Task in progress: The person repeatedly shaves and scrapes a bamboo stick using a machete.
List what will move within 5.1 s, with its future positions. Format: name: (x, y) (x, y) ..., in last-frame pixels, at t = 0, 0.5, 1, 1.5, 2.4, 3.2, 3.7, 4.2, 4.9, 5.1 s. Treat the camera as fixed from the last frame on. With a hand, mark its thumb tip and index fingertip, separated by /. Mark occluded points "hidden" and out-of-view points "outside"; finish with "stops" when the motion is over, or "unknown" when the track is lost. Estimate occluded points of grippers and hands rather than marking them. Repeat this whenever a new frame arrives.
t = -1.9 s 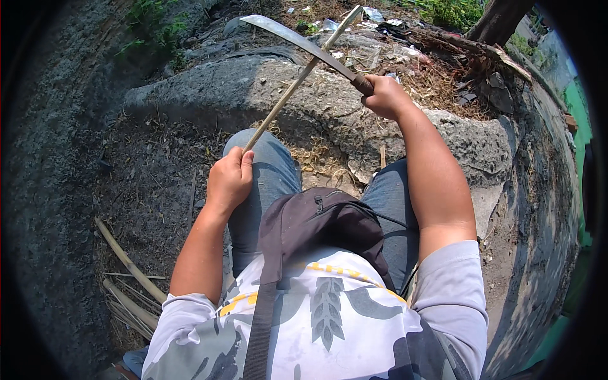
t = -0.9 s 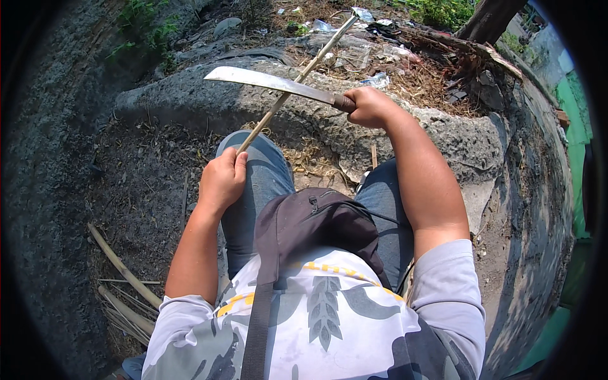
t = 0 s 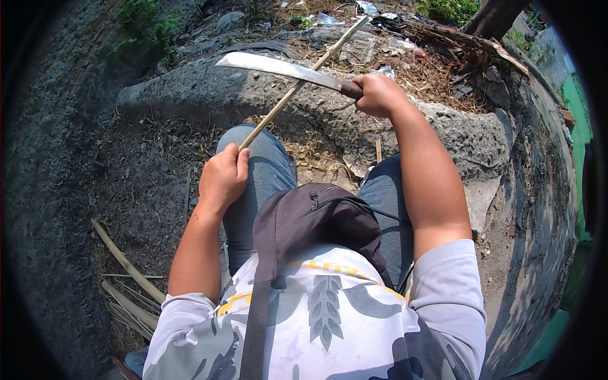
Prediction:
machete with brown handle: (295, 71) (293, 74) (357, 48) (303, 68) (338, 52) (342, 47) (323, 56) (289, 82) (282, 91) (321, 51)
thin bamboo stick: (298, 85) (299, 85) (313, 98) (305, 90) (305, 89) (307, 87) (307, 85) stops
right hand: (365, 101)/(356, 95) (359, 105)/(352, 98) (379, 95)/(379, 91) (368, 101)/(360, 94) (378, 101)/(376, 93) (382, 98)/(380, 92) (376, 101)/(371, 94) (361, 106)/(353, 99) (357, 109)/(349, 103) (372, 101)/(369, 96)

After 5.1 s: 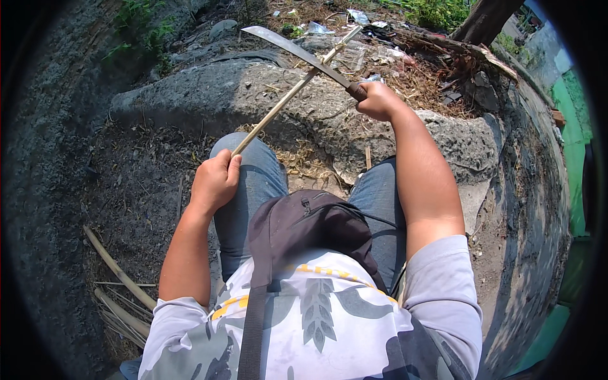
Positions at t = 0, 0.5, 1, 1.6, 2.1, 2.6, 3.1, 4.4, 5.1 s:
machete with brown handle: (313, 60) (279, 92) (329, 60) (336, 60) (318, 56) (300, 75) (412, 80) (272, 84) (278, 76)
thin bamboo stick: (295, 91) (292, 93) (298, 98) (299, 99) (299, 94) (302, 99) (283, 76) (270, 70) (266, 81)
left hand: (238, 157)/(230, 167) (236, 157)/(227, 168) (238, 158)/(228, 168) (239, 159)/(229, 168) (238, 159)/(230, 166) (237, 157)/(227, 165) (225, 158)/(222, 168) (222, 156)/(223, 163) (222, 164)/(224, 164)
right hand: (362, 108)/(359, 103) (349, 114)/(342, 107) (367, 108)/(367, 102) (373, 105)/(371, 99) (366, 107)/(360, 102) (357, 111)/(351, 104) (392, 96)/(395, 102) (334, 107)/(342, 94) (332, 111)/(340, 99)

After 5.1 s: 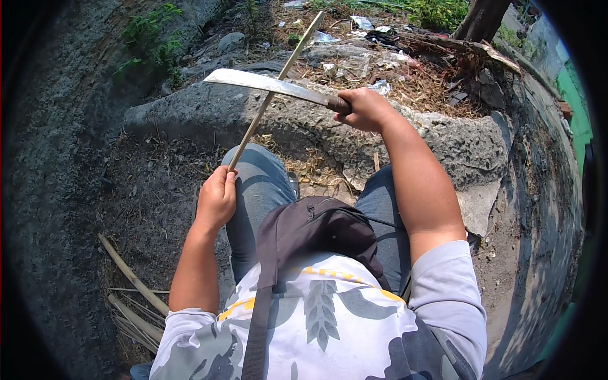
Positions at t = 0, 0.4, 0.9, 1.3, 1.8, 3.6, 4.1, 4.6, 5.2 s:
machete with brown handle: (283, 87) (286, 95) (281, 93) (273, 108) (270, 113) (299, 77) (338, 55) (314, 63) (294, 78)
thin bamboo stick: (272, 93) (295, 107) (292, 102) (292, 101) (288, 101) (290, 100) (291, 92) (293, 97) (295, 99)
right hand: (337, 119)/(344, 107) (340, 121)/(346, 112) (339, 121)/(340, 111) (343, 122)/(337, 117) (342, 126)/(334, 121) (361, 112)/(355, 103) (361, 102)/(365, 95) (363, 109)/(356, 101) (361, 106)/(356, 100)

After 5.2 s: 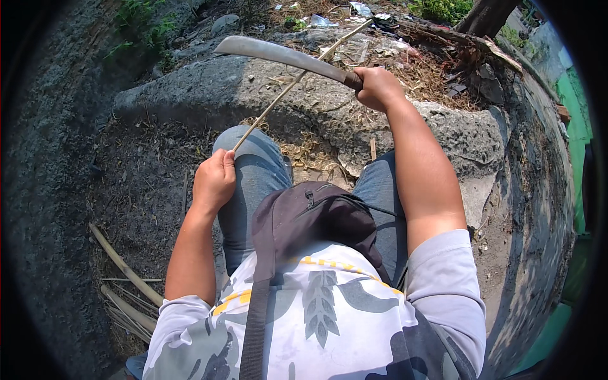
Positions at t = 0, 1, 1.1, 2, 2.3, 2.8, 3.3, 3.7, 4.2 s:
machete with brown handle: (295, 59) (364, 39) (347, 41) (388, 56) (374, 32) (383, 28) (400, 29) (267, 54) (305, 49)
thin bamboo stick: (295, 81) (308, 91) (306, 88) (288, 67) (279, 57) (306, 94) (281, 82) (283, 61) (312, 67)
left hand: (233, 150)/(230, 162) (237, 150)/(231, 159) (235, 150)/(230, 160) (224, 149)/(226, 163) (222, 153)/(225, 164) (224, 164)/(219, 170) (205, 154)/(206, 158) (233, 140)/(234, 147) (264, 139)/(264, 145)
right hand: (363, 92)/(358, 85) (383, 89)/(386, 86) (382, 89)/(382, 83) (385, 95)/(389, 95) (382, 84)/(385, 82) (379, 77)/(386, 77) (384, 74)/(388, 76) (342, 89)/(343, 82) (358, 95)/(354, 88)

